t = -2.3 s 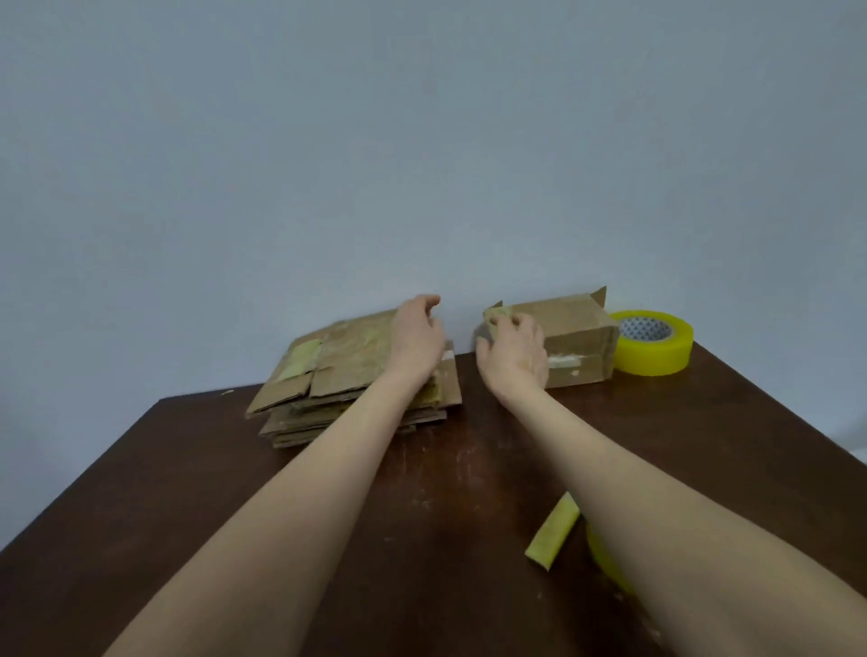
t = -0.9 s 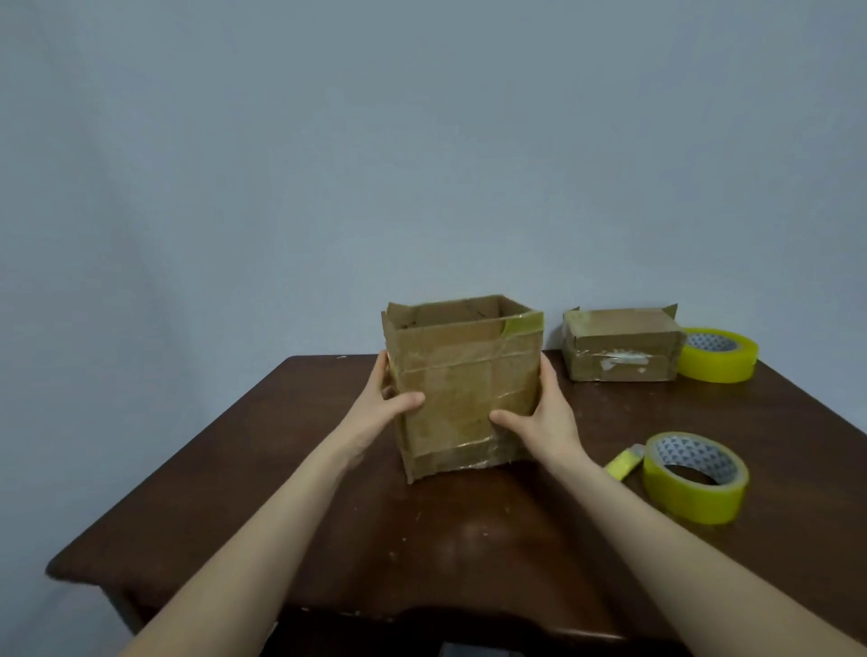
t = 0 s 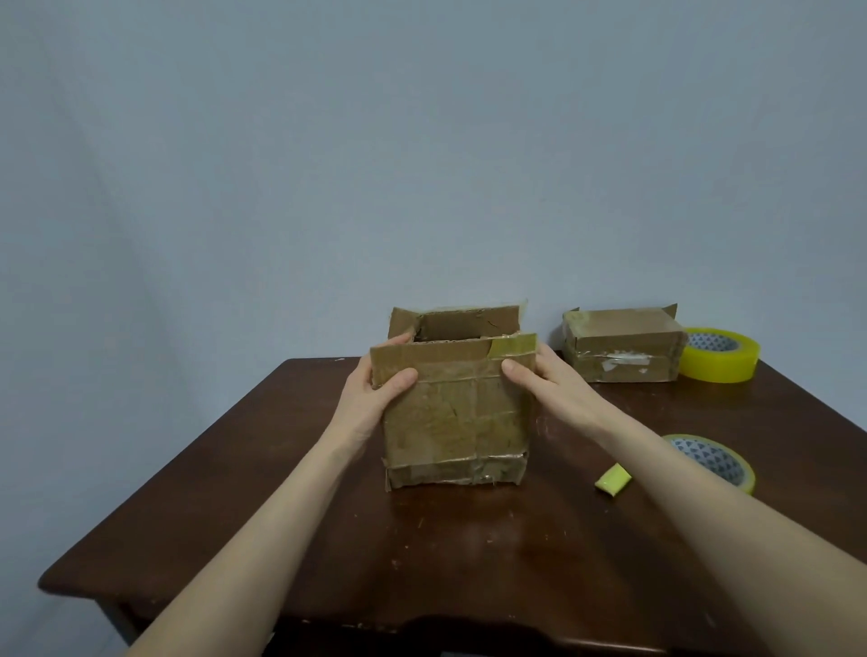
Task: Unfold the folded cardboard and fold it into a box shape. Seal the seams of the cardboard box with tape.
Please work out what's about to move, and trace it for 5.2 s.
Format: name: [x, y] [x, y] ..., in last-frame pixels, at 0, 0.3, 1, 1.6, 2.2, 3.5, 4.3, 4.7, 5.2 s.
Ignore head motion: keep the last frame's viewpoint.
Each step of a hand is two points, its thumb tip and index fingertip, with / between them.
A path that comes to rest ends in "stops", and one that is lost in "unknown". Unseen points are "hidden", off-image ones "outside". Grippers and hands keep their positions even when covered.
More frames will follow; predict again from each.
cardboard box covered in old tape: [455, 400] [454, 396] [450, 399] [448, 404] [449, 416] [457, 412] stops
yellow tape roll: [709, 467] [709, 467] [709, 467] [709, 467] [709, 467] [709, 467] [709, 467] [709, 467] [717, 495]
left hand: [418, 372]/[412, 333] [404, 373]/[397, 352] [410, 360]/[377, 315] [426, 389]/[413, 346] [427, 394]/[413, 352] [456, 389]/[452, 346] [480, 401]/[464, 319] [567, 376]/[559, 322] [602, 441]/[622, 426]
right hand: [500, 361]/[488, 354] [489, 358]/[479, 350] [477, 361]/[506, 300] [469, 399]/[466, 352] [466, 402]/[466, 353] [460, 384]/[467, 362] [480, 415]/[481, 326] [563, 396]/[564, 330] [668, 502]/[683, 469]

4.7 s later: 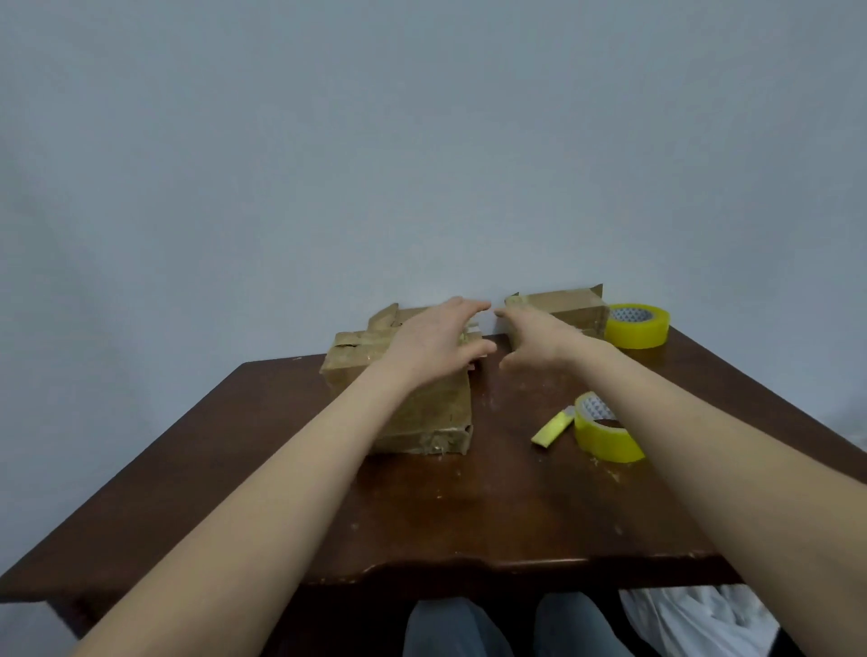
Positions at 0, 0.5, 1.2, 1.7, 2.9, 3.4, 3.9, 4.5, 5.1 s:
cardboard box covered in old tape: [404, 393] [404, 393] [404, 393] [404, 393] [404, 393] [421, 386] [426, 382] [403, 387] [387, 404]
yellow tape roll: [612, 428] [620, 430] [467, 277] [409, 286] [407, 309] [409, 312] [418, 313] [403, 306] [385, 334]
left hand: [495, 342]/[488, 297] [534, 401]/[553, 388] [434, 245]/[431, 259] [338, 266]/[343, 282] [332, 368]/[328, 377] [417, 385]/[393, 324] [411, 381]/[391, 329] [387, 392]/[388, 331] [377, 410]/[368, 349]
right hand: [498, 364]/[497, 308] [590, 446]/[603, 419] [446, 243]/[458, 267] [390, 273]/[398, 258] [373, 300]/[389, 273] [388, 306]/[399, 276] [408, 309]/[417, 298] [401, 298]/[410, 287] [378, 331]/[392, 313]

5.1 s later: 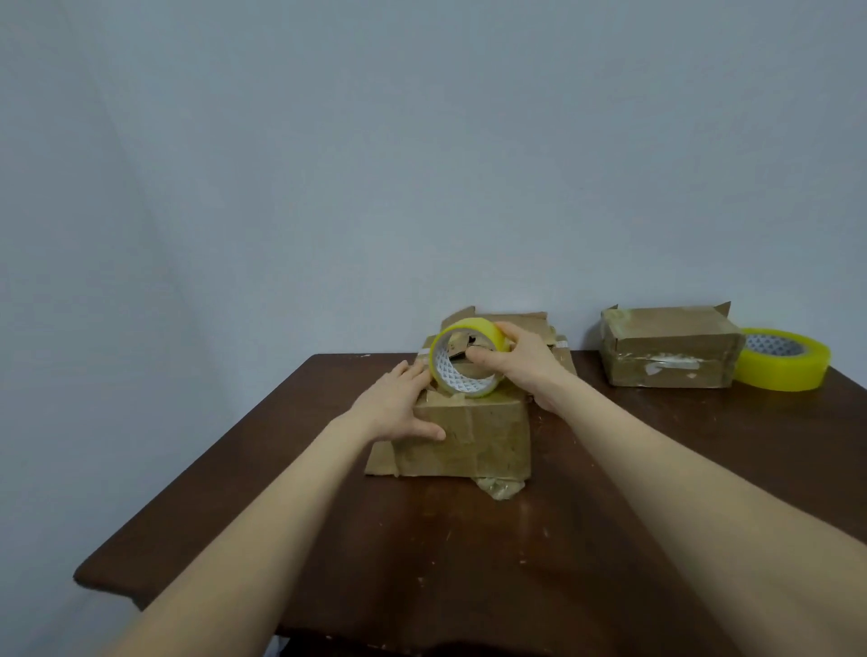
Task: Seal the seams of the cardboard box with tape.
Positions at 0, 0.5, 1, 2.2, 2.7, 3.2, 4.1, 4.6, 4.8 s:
cardboard box covered in old tape: [461, 431] [480, 426] [485, 422] [493, 419] [489, 419] [485, 417] [462, 416] stops
yellow tape roll: [469, 358] [500, 349] [553, 348] [585, 364] [630, 388] [595, 386] [621, 413] [612, 417] [607, 412]
left hand: [449, 437]/[442, 363] [474, 431]/[466, 359] [474, 429]/[469, 354] [507, 424]/[510, 364] [505, 421]/[512, 370] [537, 394]/[510, 367] [531, 402]/[538, 366] [530, 406]/[534, 371] [559, 410]/[555, 397]
right hand: [459, 350]/[474, 327] [484, 332]/[493, 304] [521, 322]/[522, 303] [598, 353]/[605, 331] [630, 380]/[635, 354] [594, 383]/[602, 355] [612, 405]/[616, 376] [604, 410]/[615, 379] [596, 404]/[610, 373]

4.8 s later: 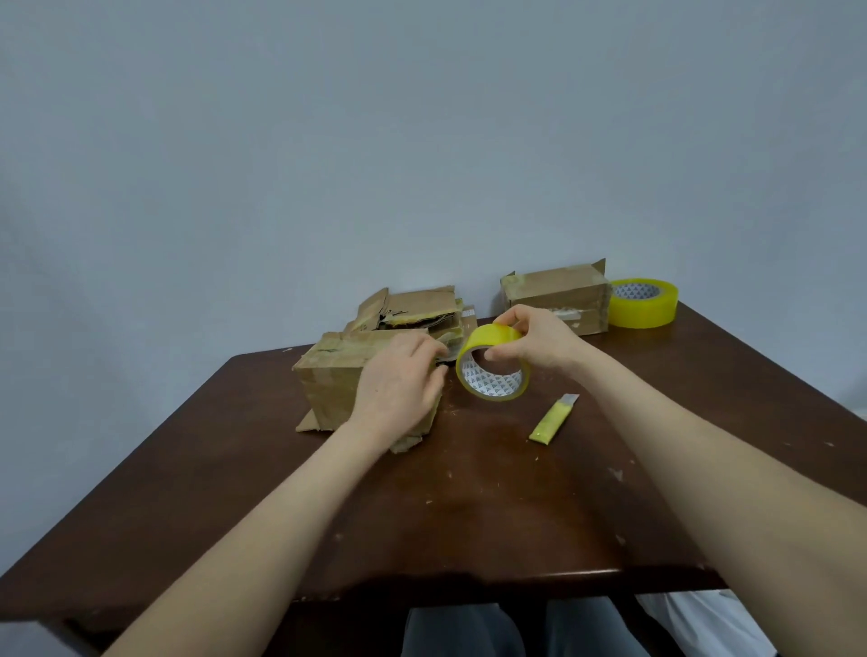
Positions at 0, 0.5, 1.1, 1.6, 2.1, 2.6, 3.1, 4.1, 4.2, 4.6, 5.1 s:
yellow tape roll: [493, 363] [500, 359] [505, 369] [499, 385] [496, 396] [492, 392] [491, 395] [487, 398] stops
yellow utility knife: [554, 419] [559, 416] [433, 433] [434, 334] [433, 339] [427, 348] [423, 347] [424, 367] [423, 367] [425, 365] [431, 369]
left hand: [446, 365]/[444, 355] [555, 434]/[557, 424] [420, 444]/[427, 423] [428, 337]/[415, 343] [425, 344]/[424, 335] [422, 352]/[419, 343] [417, 351]/[416, 347] [424, 372]/[423, 345] [422, 372]/[422, 345] [421, 367]/[425, 345] [424, 366]/[433, 346]
right hand: [481, 357]/[494, 329] [485, 349]/[496, 320] [491, 361]/[502, 331] [487, 389]/[499, 355] [470, 367]/[475, 366] [460, 376]/[468, 351] [474, 354]/[465, 356] [464, 355]/[461, 359] stops

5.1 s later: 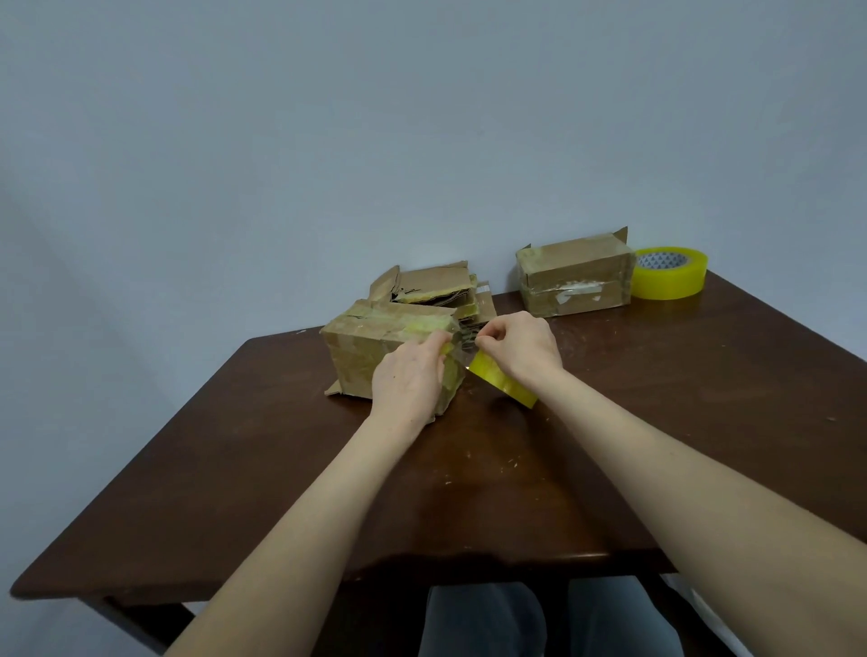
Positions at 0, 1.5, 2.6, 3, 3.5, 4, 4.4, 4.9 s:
cardboard box covered in old tape: [390, 355] [390, 355] [390, 355] [390, 355] [390, 355] [390, 355] [377, 357] [411, 381]
yellow tape roll: [504, 378] [538, 357] [624, 333] [628, 342] [694, 367] stops
yellow utility knife: [446, 348] [496, 394] [533, 407] [516, 422] [494, 440] [556, 402] stops
left hand: [439, 345]/[447, 324] [495, 389]/[487, 382] [605, 291]/[605, 300] [595, 313]/[601, 318] [479, 304]/[488, 309] [345, 281]/[359, 275] [358, 303]/[353, 323] [410, 330]/[365, 342]
right hand: [484, 333]/[475, 339] [535, 307]/[527, 314] [615, 306]/[635, 275] [628, 319]/[633, 299] [473, 420]/[491, 415] [458, 281]/[453, 282] [392, 322]/[433, 301] [412, 329]/[468, 323]

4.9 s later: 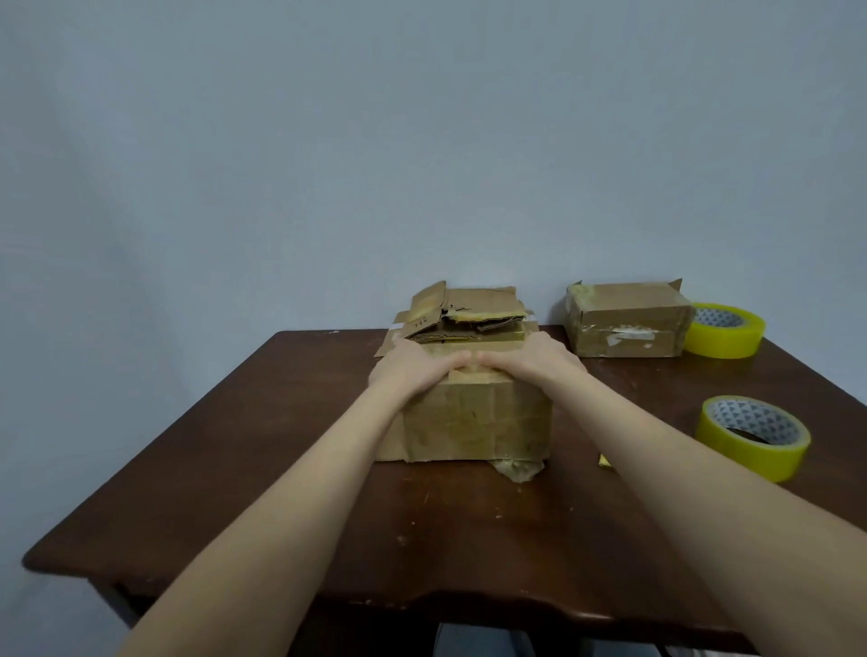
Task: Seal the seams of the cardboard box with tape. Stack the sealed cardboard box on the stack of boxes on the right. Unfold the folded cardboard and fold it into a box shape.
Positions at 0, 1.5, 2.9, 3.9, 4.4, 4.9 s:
cardboard box covered in old tape: [467, 404] [540, 248] [643, 262] stops
cardboard box with red and white label: [467, 307] hidden [464, 306] [454, 269] [473, 347] [479, 385]
left hand: [471, 351]/[415, 355] [506, 227]/[473, 207] [418, 298]/[393, 300] [430, 253]/[389, 247] [472, 364]/[423, 306] [454, 391]/[389, 322]
right hand: [475, 350]/[526, 352] [603, 245]/[624, 232] [505, 294]/[517, 305] [515, 284]/[514, 276] [490, 379]/[533, 311] [510, 377]/[555, 302]

